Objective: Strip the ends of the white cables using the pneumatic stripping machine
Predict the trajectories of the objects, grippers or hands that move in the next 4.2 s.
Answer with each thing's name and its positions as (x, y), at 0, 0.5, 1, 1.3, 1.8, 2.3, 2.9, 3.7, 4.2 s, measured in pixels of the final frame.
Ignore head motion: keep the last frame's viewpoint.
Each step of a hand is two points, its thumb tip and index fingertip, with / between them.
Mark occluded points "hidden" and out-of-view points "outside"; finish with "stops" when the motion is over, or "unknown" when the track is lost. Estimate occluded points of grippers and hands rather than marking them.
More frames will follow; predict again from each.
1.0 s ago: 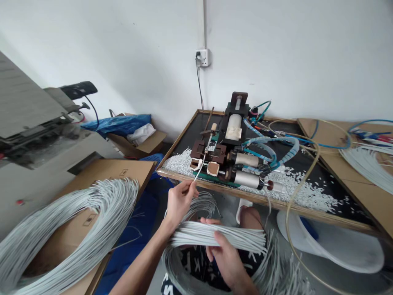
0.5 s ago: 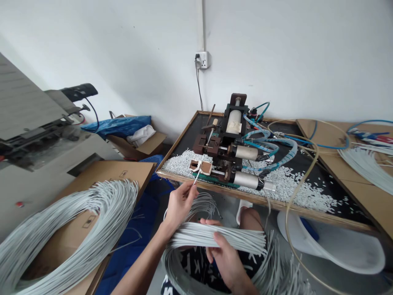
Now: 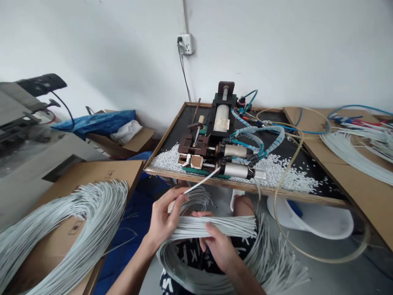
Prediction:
single white cable: (198, 184) (201, 185) (204, 188) (206, 192) (205, 194) (207, 194) hidden hidden hidden
single white cable: hidden hidden hidden hidden hidden hidden (230, 216) (188, 173) (186, 173)
left hand: (183, 196)/(189, 192) (207, 219)/(214, 219) (193, 194)/(197, 190) (194, 198)/(200, 196) (196, 202)/(202, 197) (194, 201)/(200, 197) (206, 212)/(209, 214) (182, 187)/(185, 190) (182, 186)/(184, 193)

